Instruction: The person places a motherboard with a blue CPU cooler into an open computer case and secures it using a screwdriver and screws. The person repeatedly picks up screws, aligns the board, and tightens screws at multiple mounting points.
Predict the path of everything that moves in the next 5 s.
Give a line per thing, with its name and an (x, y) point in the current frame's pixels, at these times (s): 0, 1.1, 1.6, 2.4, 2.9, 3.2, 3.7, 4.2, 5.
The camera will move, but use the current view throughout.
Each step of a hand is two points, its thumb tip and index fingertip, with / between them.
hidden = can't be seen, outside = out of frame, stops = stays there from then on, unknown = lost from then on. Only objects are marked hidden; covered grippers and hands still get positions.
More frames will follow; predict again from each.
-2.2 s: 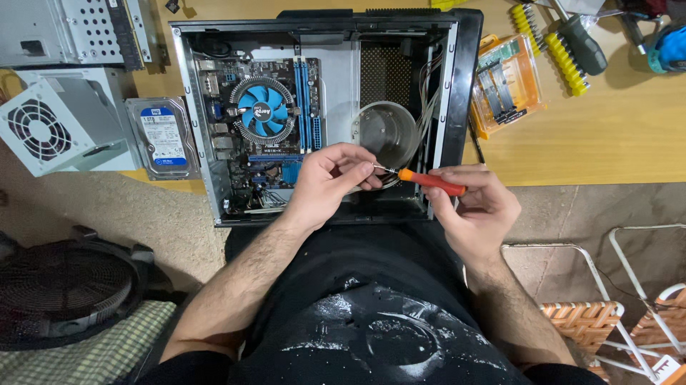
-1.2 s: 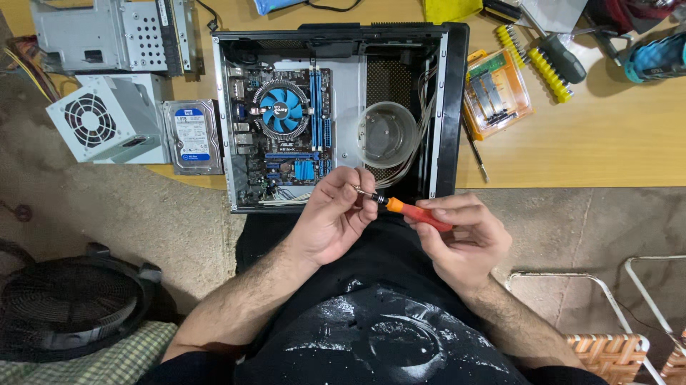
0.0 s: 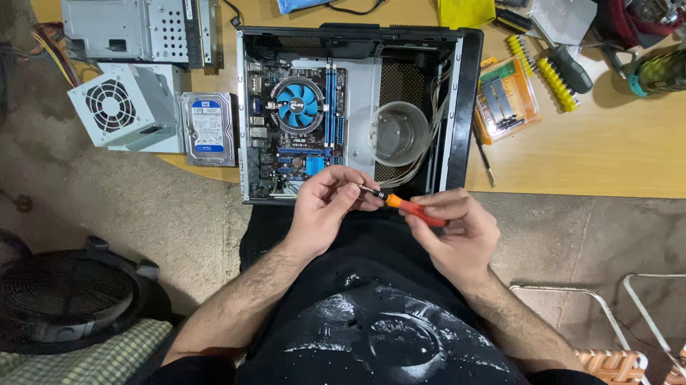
red and orange screwdriver: (406, 206) (410, 214) (407, 208) (407, 105) (377, 70) (380, 72) (372, 70) (370, 67) (354, 66)
small silver screw: (360, 186) (367, 200) (365, 193) (366, 91) (346, 61) (350, 64) (342, 63) (339, 61) (331, 62)
left hand: (356, 185)/(361, 183) (364, 198)/(367, 197) (362, 192)/(367, 190) (346, 128)/(346, 121) (349, 134)/(347, 103) (346, 143)/(343, 102) (343, 143)/(344, 106) (336, 121)/(341, 100) (338, 117)/(341, 98)
right hand: (406, 217)/(429, 212) (399, 218)/(408, 203) (396, 210)/(405, 198) (402, 107)/(407, 96) (375, 75)/(379, 66) (376, 77)/(381, 68) (368, 74)/(369, 64) (364, 71)/(366, 60) (349, 69)/(351, 62)

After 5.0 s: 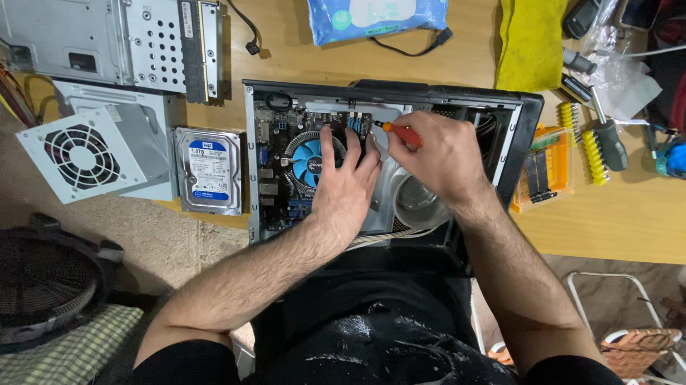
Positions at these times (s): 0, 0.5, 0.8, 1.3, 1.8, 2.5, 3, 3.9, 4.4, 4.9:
red and orange screwdriver: (398, 130) (392, 128) (389, 127) (372, 125) (368, 123) (363, 122) (364, 123) (412, 122) (420, 127) (426, 132)
left hand: (369, 178)/(373, 154) (375, 177)/(373, 154) (372, 177)/(373, 154) (369, 181)/(373, 152) (367, 187)/(370, 157) (366, 185)/(368, 156) (363, 186)/(368, 155) (365, 130)/(367, 117) (368, 130)/(370, 115) (372, 137)/(366, 127)
right hand: (391, 132)/(395, 125) (388, 130)/(393, 123) (387, 129)/(392, 123) (378, 134)/(384, 128) (379, 127)/(388, 130) (376, 122)/(388, 127) (377, 121)/(393, 128) (419, 121)/(436, 120) (427, 125)/(442, 123) (438, 130)/(451, 128)

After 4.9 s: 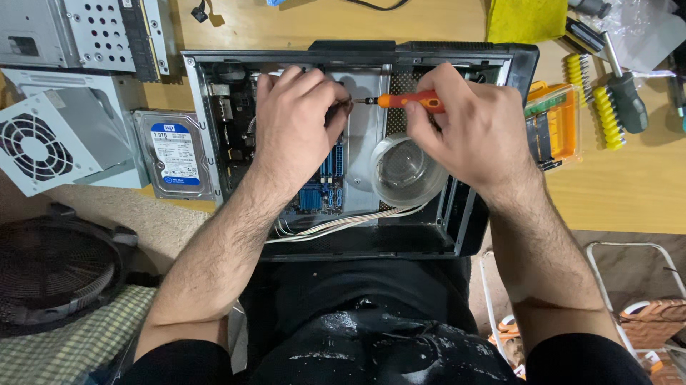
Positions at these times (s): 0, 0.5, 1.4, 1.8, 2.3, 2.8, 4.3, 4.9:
red and orange screwdriver: (401, 101) (397, 103) (391, 108) (394, 107) (375, 96) (374, 96) (363, 102) (351, 98)
small silver screw: (352, 101) (352, 104) (353, 109) (354, 102) (343, 90) (341, 84) hidden hidden
left hand: (346, 110)/(338, 100) (350, 111)/(340, 104) (351, 118)/(343, 109) (355, 116)/(342, 100) (342, 161)/(355, 139) (336, 155)/(349, 134) (338, 158)/(348, 140) (339, 168)/(351, 132)
right hand: (414, 98)/(429, 94) (407, 102)/(423, 96) (401, 110)/(406, 98) (403, 111)/(407, 99) (379, 99)/(378, 87) (378, 101)/(374, 91) (369, 105)/(363, 100) (367, 96)/(356, 97)

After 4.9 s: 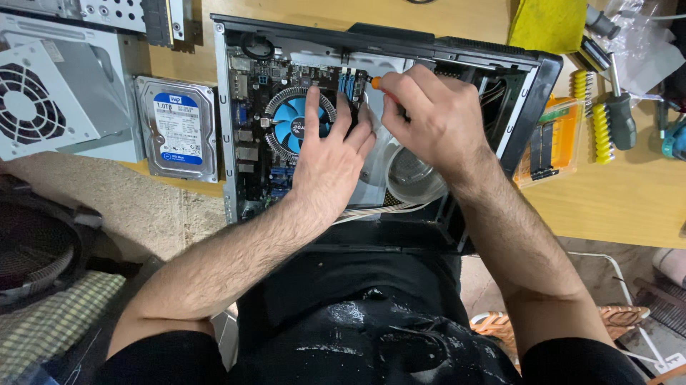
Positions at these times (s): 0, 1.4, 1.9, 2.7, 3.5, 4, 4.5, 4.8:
red and orange screwdriver: (381, 86) (361, 74) (359, 75) (363, 72) (364, 75) (449, 216) (461, 251) (468, 237)
left hand: (350, 158)/(366, 122) (340, 168)/(369, 130) (339, 167)/(366, 130) (353, 84)/(360, 68) (358, 84)/(366, 70) (391, 221)/(393, 201) (420, 255)/(418, 258) (410, 238)/(408, 234)
right hand: (397, 85)/(387, 84) (364, 66)/(394, 68) (357, 72)/(394, 72) (346, 71)/(386, 40) (364, 77)/(383, 67) (472, 220)/(485, 216) (467, 253)/(478, 240) (470, 240)/(491, 228)

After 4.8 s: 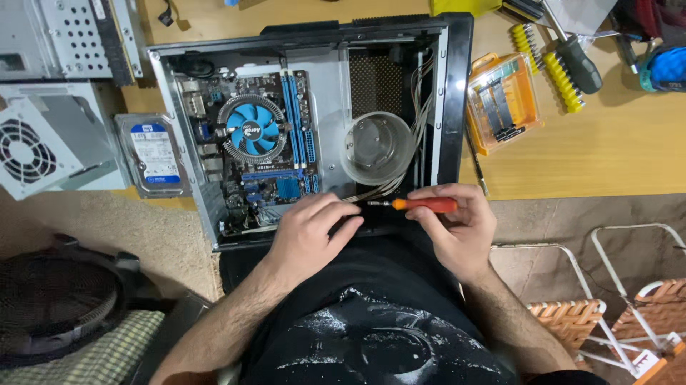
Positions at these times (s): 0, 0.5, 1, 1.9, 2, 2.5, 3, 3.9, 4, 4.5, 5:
red and orange screwdriver: (416, 204) (409, 190) (389, 178) (374, 175) (373, 174) (397, 182) (403, 211) (398, 223) (398, 225) (397, 227) (394, 231)
small silver screw: hidden hidden hidden hidden hidden (363, 162) (349, 196) (345, 210) (346, 209) (346, 210) (347, 216)
left hand: (360, 215)/(359, 212) (357, 203)/(347, 205) (354, 199)/(354, 178) (359, 200)/(358, 182) (360, 200)/(358, 182) (349, 194)/(349, 184) (342, 200)/(357, 184) (344, 210)/(349, 203) (344, 209)/(350, 203) (343, 210)/(350, 205) (343, 215)/(347, 212)
right hand: (418, 207)/(436, 192) (414, 198)/(430, 184) (389, 192)/(400, 184) (376, 184)/(379, 178) (376, 183)/(380, 178) (398, 193)/(414, 185) (416, 227)/(444, 213) (411, 242)/(440, 228) (412, 244)/(440, 229) (412, 243)/(441, 231) (404, 239)/(435, 232)

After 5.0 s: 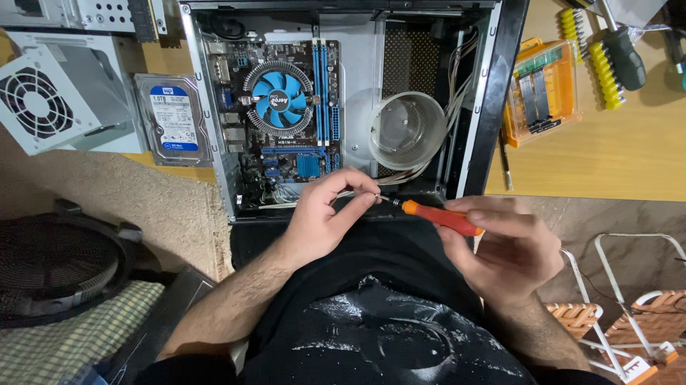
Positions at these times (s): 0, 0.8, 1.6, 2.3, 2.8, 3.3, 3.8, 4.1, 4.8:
red and orange screwdriver: (429, 214) (379, 251) (397, 200) (380, 181) (353, 169) (343, 166) (342, 164) (340, 162) (324, 155)
small silver screw: (377, 196) (334, 230) (337, 194) (340, 166) (324, 154) hidden hidden hidden hidden
left hand: (372, 195)/(377, 192) (335, 229)/(341, 224) (348, 223)/(340, 186) (354, 226)/(333, 187) (354, 222)/(330, 188) (355, 221)/(327, 191) (355, 223)/(327, 193) (356, 220)/(329, 191) (356, 218)/(329, 188)
right hand: (438, 224)/(475, 218) (387, 267)/(411, 260) (404, 210)/(431, 201) (388, 189)/(411, 182) (353, 179)/(368, 172) (345, 173)/(352, 167) (345, 171)/(350, 165) (340, 171)/(344, 164) (332, 165)/(326, 161)

